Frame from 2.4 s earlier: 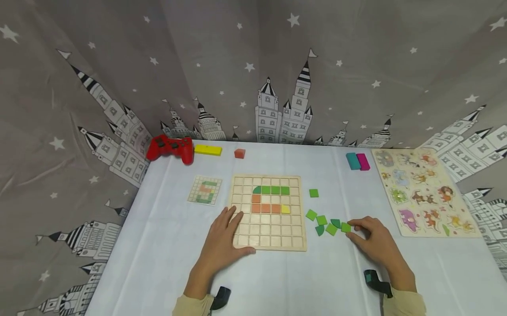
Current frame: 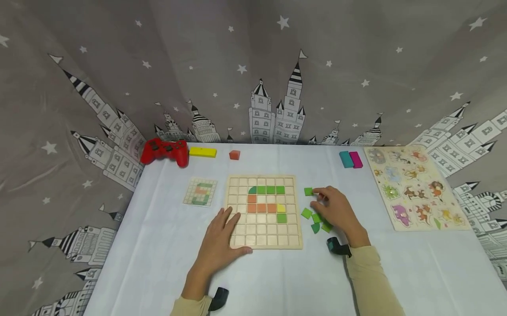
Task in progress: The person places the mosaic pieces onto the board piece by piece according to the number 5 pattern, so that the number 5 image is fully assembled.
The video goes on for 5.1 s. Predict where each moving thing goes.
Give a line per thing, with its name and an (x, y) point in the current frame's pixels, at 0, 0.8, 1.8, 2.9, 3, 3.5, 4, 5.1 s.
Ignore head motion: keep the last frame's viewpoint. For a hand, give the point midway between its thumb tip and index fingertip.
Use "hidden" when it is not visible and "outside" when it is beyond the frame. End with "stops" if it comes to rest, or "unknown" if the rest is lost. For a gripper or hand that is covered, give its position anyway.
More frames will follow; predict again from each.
light green square tile: (309, 191) (309, 193) (283, 230) stops
dark green quarter-circle tile: (331, 221) (331, 221) (331, 221) (331, 221) (331, 221) (331, 219) (331, 219) (314, 223)
right hand: (301, 198) (302, 194) (277, 232) (276, 231) (276, 230) (319, 220) (325, 219) (303, 224)

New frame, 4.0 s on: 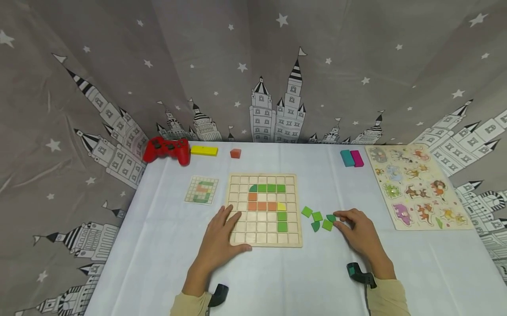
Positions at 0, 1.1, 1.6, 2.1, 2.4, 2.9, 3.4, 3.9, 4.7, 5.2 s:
dark green quarter-circle tile: (331, 218) (314, 221) (284, 237) stops
light green square tile: (327, 225) (327, 225) (327, 225) (327, 225) (327, 225) (327, 225) (328, 224) (327, 224) (280, 235) (272, 236)
right hand: (325, 218) (303, 222) (274, 237) (272, 237) (272, 237) (276, 235) (316, 226) (320, 227) (272, 237) (265, 237)

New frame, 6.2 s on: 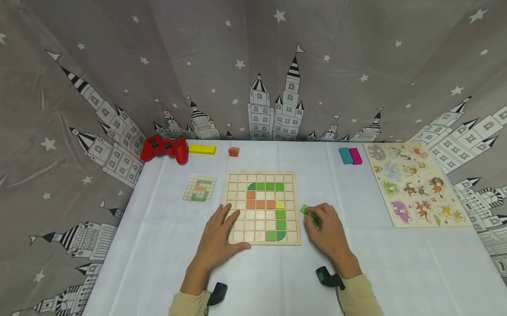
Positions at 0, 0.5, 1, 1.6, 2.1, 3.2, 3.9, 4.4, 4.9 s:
light green square tile: (314, 215) (314, 215) (316, 214) (312, 213) (270, 231) (260, 235) stops
right hand: (295, 214) (311, 213) (309, 215) (305, 215) (263, 232) (254, 235) (302, 217) (306, 226) (303, 225)

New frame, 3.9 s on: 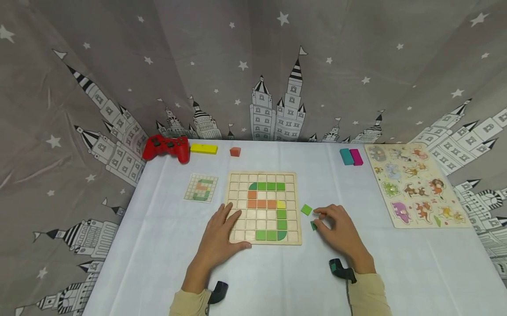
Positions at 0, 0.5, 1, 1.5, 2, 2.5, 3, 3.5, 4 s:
dark green quarter-circle tile: (314, 225) (314, 221) (314, 223) (313, 222) (295, 220) (248, 235) stops
right hand: (303, 217) (307, 226) (304, 225) (305, 224) (287, 223) (240, 235) stops

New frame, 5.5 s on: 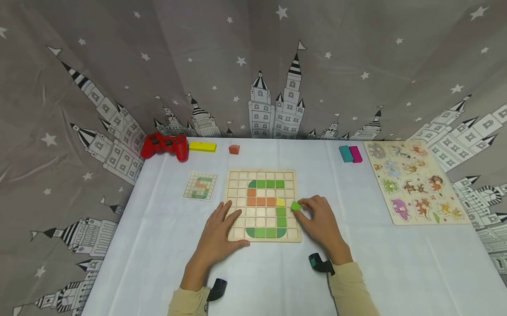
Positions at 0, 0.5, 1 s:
light green square tile: (296, 206) (259, 219) (251, 222)
right hand: (286, 208) (250, 220) (243, 222)

